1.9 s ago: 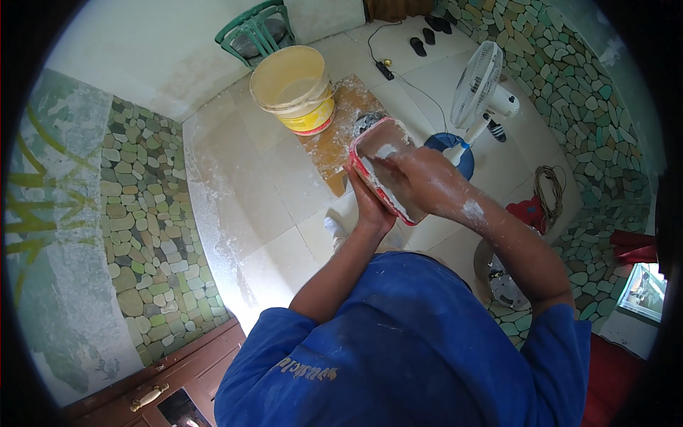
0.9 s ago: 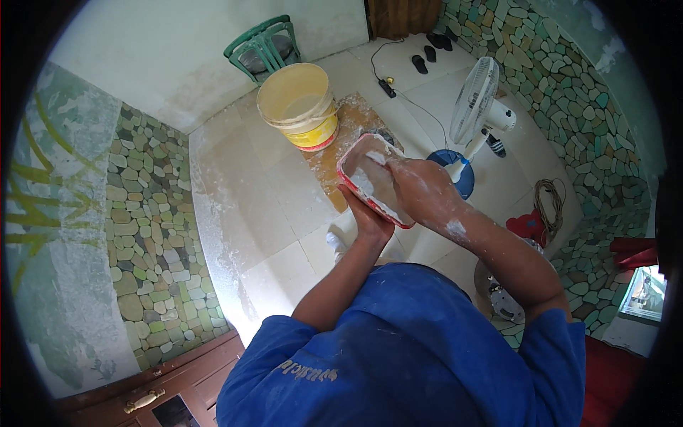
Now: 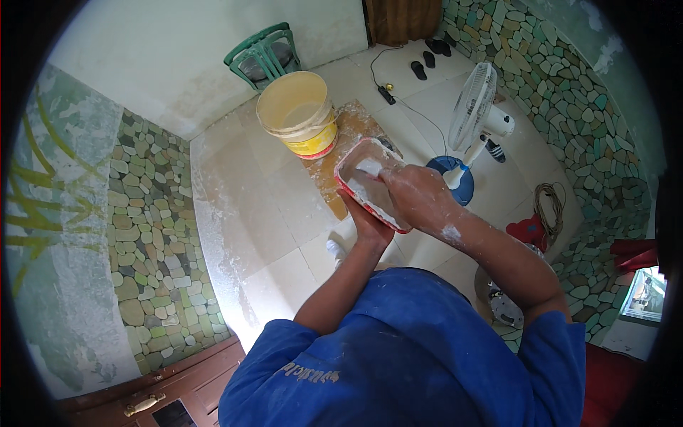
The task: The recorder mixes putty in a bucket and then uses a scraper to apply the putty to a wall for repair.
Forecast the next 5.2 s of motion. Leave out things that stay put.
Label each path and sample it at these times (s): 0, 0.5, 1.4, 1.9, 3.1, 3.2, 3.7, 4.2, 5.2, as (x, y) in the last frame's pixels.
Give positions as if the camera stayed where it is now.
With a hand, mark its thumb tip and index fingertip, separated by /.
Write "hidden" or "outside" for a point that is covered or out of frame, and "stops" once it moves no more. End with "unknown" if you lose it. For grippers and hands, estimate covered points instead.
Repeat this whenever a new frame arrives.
red rectangular putty tub: (374, 185) (379, 186) (363, 180) (352, 174) (375, 201) (376, 203) (364, 188) (362, 180) (366, 184)
reddish-brown putty scraper: (378, 178) (379, 190) (394, 167) (373, 167) (355, 177) (358, 182) (361, 184) (368, 172) (372, 176)
left hand: (336, 187)/(368, 165) (337, 189)/(373, 166) (320, 194)/(347, 162) (302, 201)/(323, 166) (331, 173)/(379, 169) (332, 175)/(381, 173) (323, 176)/(371, 167) (317, 175)/(358, 159) (323, 178)/(360, 161)
right hand: (392, 195)/(388, 186) (392, 194)/(386, 184) (408, 183)/(408, 169) (386, 186)/(380, 172) (375, 189)/(366, 182) (377, 194)/(373, 190) (366, 196)/(365, 187) (376, 183)/(365, 167) (381, 186)/(375, 177)

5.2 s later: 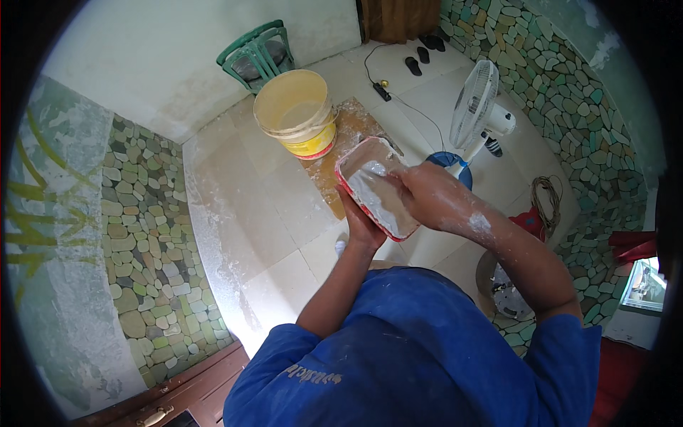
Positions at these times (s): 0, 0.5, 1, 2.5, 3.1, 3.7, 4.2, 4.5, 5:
red rectangular putty tub: (379, 188) (375, 181) (367, 180) (364, 185) (365, 187) (368, 188) (372, 186) (375, 185) (378, 181)
reddish-brown putty scraper: (388, 181) (372, 170) (364, 184) (364, 183) (362, 199) (363, 193) (377, 179) (379, 177) (376, 161)
left hand: (334, 183)/(371, 164) (335, 186)/(366, 161) (333, 188)/(355, 163) (327, 199)/(351, 170) stops
right hand: (399, 192)/(391, 182) (385, 186)/(379, 179) (376, 190)/(373, 181) (367, 196)/(368, 189) (372, 200)/(366, 192) (369, 197)/(368, 188) (376, 189)/(373, 184) (382, 194)/(376, 184) (392, 176)/(382, 167)

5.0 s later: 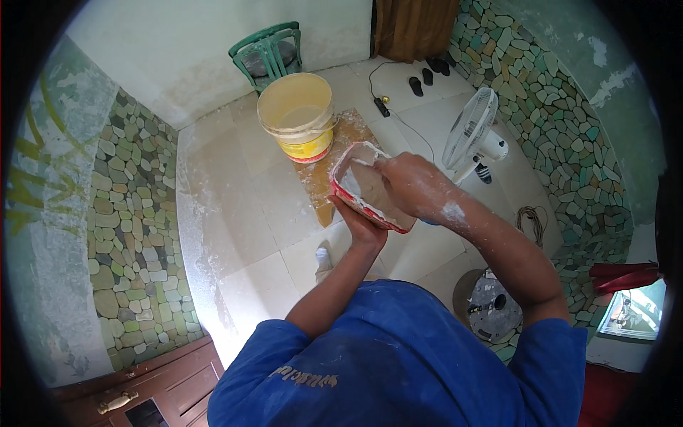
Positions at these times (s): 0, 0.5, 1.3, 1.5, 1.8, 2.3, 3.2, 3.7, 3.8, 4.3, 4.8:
red rectangular putty tub: (371, 187) (370, 183) (369, 174) (368, 175) (366, 177) (380, 185) (382, 193) (368, 186) (364, 184) (308, 173) (215, 166)
reddish-brown putty scraper: (372, 167) (364, 189) (396, 145) (388, 165) (392, 171) (403, 132) (384, 176) (369, 172) (367, 179) (304, 156) (196, 158)
left hand: (328, 197)/(349, 169) (329, 192)/(352, 165) (321, 185)/(344, 155) unknown
right hand: (387, 182)/(377, 173) (375, 191)/(369, 183) (405, 156)/(406, 153) (396, 175)/(393, 168) (391, 177)/(387, 172) (408, 137)/(411, 142) (393, 187)/(388, 175) (385, 197)/(377, 182) (376, 199)/(369, 185) (305, 167)/(301, 163) (199, 159)/(201, 160)

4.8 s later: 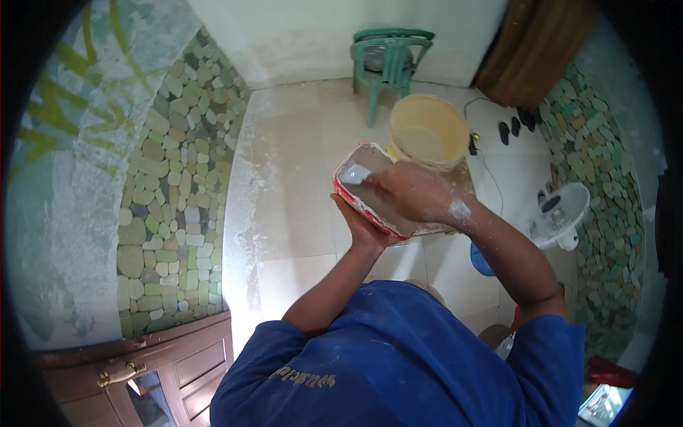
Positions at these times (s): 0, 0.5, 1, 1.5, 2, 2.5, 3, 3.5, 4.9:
red rectangular putty tub: (374, 191) (302, 177) (271, 111) (277, 61) (275, 38) (285, 28) (289, 28) (293, 29) (287, 29)
reddish-brown putty scraper: (374, 184) (287, 160) (262, 102) (266, 46) (269, 19) (282, 12) (281, 20) (288, 10) (282, 16)
left hand: (331, 195)/(364, 171) (262, 190)/(285, 162) (245, 118)/(266, 103) (255, 67)/(273, 58) (251, 44)/(269, 37) (262, 30)/(283, 25) unknown
right hand: (383, 191)/(375, 186) (293, 168)/(288, 167) (269, 99)/(268, 102) (268, 43)/(272, 46) (269, 18)/(273, 21) (283, 12)/(284, 14) stops

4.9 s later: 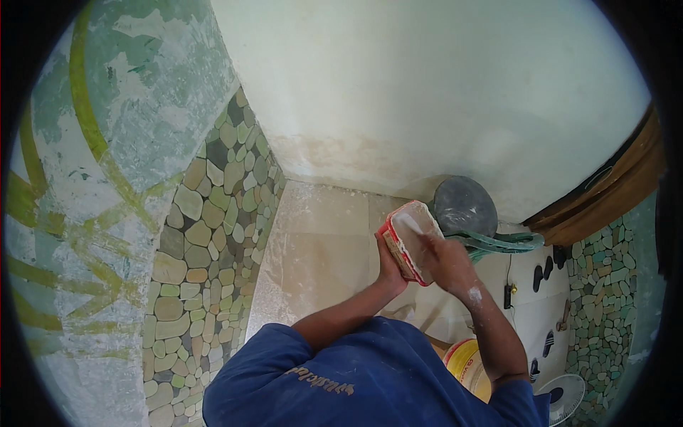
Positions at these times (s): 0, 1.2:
red rectangular putty tub: (412, 242) (358, 186)
reddish-brown putty scraper: (425, 242) (383, 175)
left hand: (375, 232)/(406, 223) (319, 183)/(347, 169)
right hand: (428, 248)/(426, 239) (382, 179)/(377, 173)

